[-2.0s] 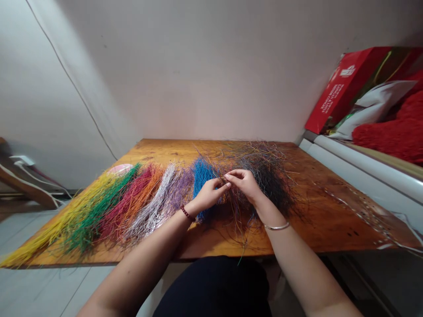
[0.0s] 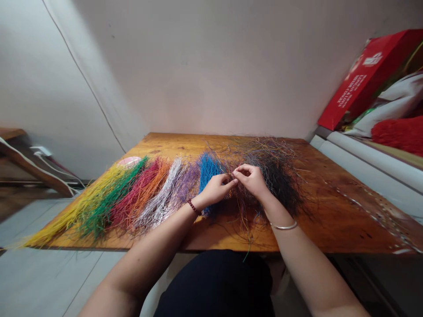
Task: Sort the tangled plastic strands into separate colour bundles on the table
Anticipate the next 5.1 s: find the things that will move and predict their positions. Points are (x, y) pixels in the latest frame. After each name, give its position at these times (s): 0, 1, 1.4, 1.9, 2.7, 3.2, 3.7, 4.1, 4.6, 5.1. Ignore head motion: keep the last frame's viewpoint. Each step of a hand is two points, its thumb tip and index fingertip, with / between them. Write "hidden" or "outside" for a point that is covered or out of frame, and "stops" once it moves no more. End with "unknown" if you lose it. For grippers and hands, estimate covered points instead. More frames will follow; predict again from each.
bunch of mixed-colour plastic strands: (233, 181) (233, 181) (234, 180) (232, 177) (232, 178) (233, 179) (231, 177) (229, 176) (225, 176) (224, 177)
left hand: (239, 180)/(231, 188) (239, 180)/(233, 187) (238, 180)/(232, 186) (236, 177)/(234, 182) (236, 177)/(234, 183) (237, 176)/(232, 182) (236, 174)/(233, 177) (235, 173)/(232, 174) (230, 169)/(226, 171) (228, 168)/(225, 172)
right hand: (233, 172)/(233, 174) (242, 167)/(242, 167) (238, 169)/(240, 167) (237, 170)/(237, 167) (233, 169)/(235, 177) (233, 168)/(236, 176) (233, 169)/(236, 177) (235, 166)/(239, 175) (242, 165)/(247, 172) (242, 166)/(248, 174)

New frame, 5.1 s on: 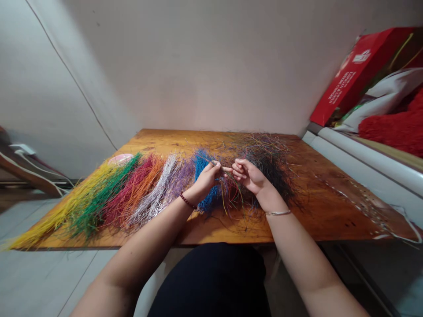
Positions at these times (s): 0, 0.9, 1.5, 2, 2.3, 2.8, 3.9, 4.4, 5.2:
few red plastic strands: hidden (253, 168) (254, 163) (256, 158) (244, 183) (236, 184) (234, 181) stops
left hand: (223, 164)/(219, 168) (223, 166)/(216, 172) (219, 165)/(213, 170) (217, 159)/(226, 165) (216, 160)/(228, 163) (230, 169)/(232, 172) (230, 169)/(230, 175) (230, 169)/(225, 178) (231, 171)/(224, 178)
right hand: (236, 161)/(242, 170) (279, 148)/(279, 161) (324, 157)/(327, 164) (248, 166)/(257, 174) (235, 166)/(243, 173) (230, 164)/(235, 171) (230, 164)/(234, 172) stops

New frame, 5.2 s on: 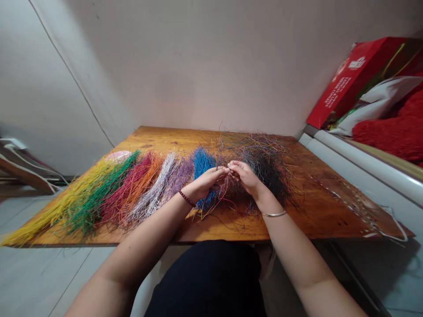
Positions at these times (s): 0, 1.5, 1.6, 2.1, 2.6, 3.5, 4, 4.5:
few red plastic strands: (231, 180) (234, 182) (234, 182) (233, 181) (234, 183) (237, 170) (244, 165) (245, 164)
left hand: (231, 170)/(224, 176) (233, 173)/(229, 178) (233, 172)/(227, 179) (233, 172)/(226, 179) (234, 174)/(225, 181) (237, 176)/(223, 182) (238, 178)/(228, 184) (239, 178)/(230, 185)
right hand: (228, 165)/(233, 172) (233, 164)/(235, 171) (233, 164)/(236, 171) (232, 166)/(235, 172) (230, 166)/(234, 172) (240, 157)/(243, 162) (250, 151)/(253, 157) (253, 150)/(254, 158)

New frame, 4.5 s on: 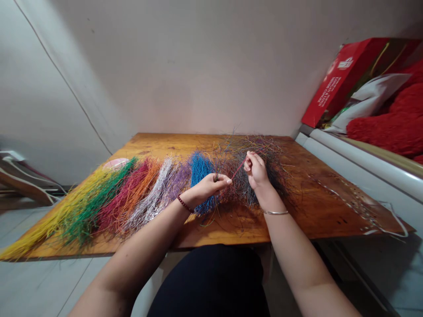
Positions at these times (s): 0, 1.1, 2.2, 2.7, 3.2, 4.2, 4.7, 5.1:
bunch of mixed-colour plastic strands: (215, 180) (216, 181) (210, 176) (209, 178) (206, 176) (204, 173) stops
few red plastic strands: (241, 166) (246, 164) hidden (248, 160) (251, 160) (260, 152) (259, 154) (255, 159)
left hand: (234, 181)/(226, 188) (235, 184)/(228, 189) (226, 176)/(217, 182) (227, 178)/(224, 181) (222, 176)/(219, 178) (217, 171)/(215, 173) stops
right hand: (247, 152)/(249, 159) (255, 148)/(256, 158) unknown

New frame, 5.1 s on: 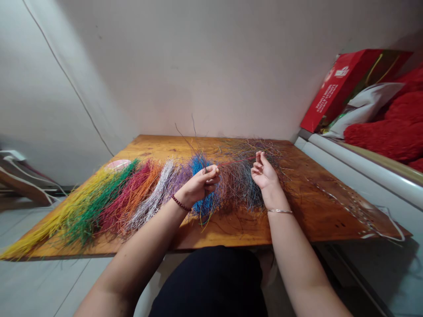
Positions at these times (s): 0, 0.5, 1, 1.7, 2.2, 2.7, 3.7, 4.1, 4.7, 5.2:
bunch of mixed-colour plastic strands: (204, 175) (204, 175) (203, 175) (204, 175) (204, 174) (204, 174) (202, 173) (200, 173) (199, 170) (198, 169)
few red plastic strands: (255, 162) (254, 165) (256, 167) (259, 170) (258, 170) (257, 170) (253, 170) (250, 168) (249, 171) (240, 175)
left hand: (216, 173)/(214, 174) (216, 173)/(213, 174) (216, 172)/(214, 174) (216, 173)/(213, 174) (216, 173)/(213, 173) (215, 173)/(213, 173) (213, 171)/(210, 171) (212, 168)/(210, 170) (210, 166)/(207, 166) (208, 164)/(206, 164)
right hand: (261, 152)/(261, 154) (261, 152)/(261, 156) (260, 154)/(263, 154) (260, 157)/(262, 155) (261, 158)/(263, 155) (261, 157)/(262, 157) (269, 155)/(257, 156) (262, 151)/(254, 152) (250, 159)/(254, 155) (236, 167)/(230, 163)

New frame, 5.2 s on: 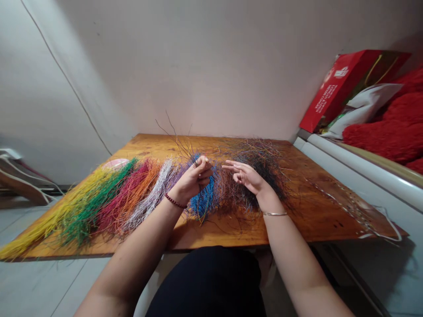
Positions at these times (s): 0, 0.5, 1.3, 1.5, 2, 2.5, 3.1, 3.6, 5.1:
bunch of mixed-colour plastic strands: (197, 168) (197, 168) (209, 177) (211, 177) (212, 178) (212, 178) (212, 179) (212, 180) (198, 169)
few red plastic strands: (239, 175) (242, 174) (233, 178) (234, 177) (243, 171) (247, 168) (252, 168) (254, 172) (248, 166)
left hand: (207, 163)/(205, 163) (207, 164)/(205, 165) (222, 176)/(219, 179) (224, 177)/(220, 181) (225, 179)/(220, 181) (225, 177)/(220, 180) (226, 177)/(221, 180) (227, 177)/(223, 181) (207, 163)/(206, 164)
right hand: (235, 167)/(230, 163) (240, 162)/(237, 155) (228, 171)/(220, 166) (227, 173)/(220, 169) (227, 172)/(224, 174) (226, 172)/(227, 177) (230, 166)/(230, 169) (231, 164)/(234, 174) (246, 154)/(250, 165)

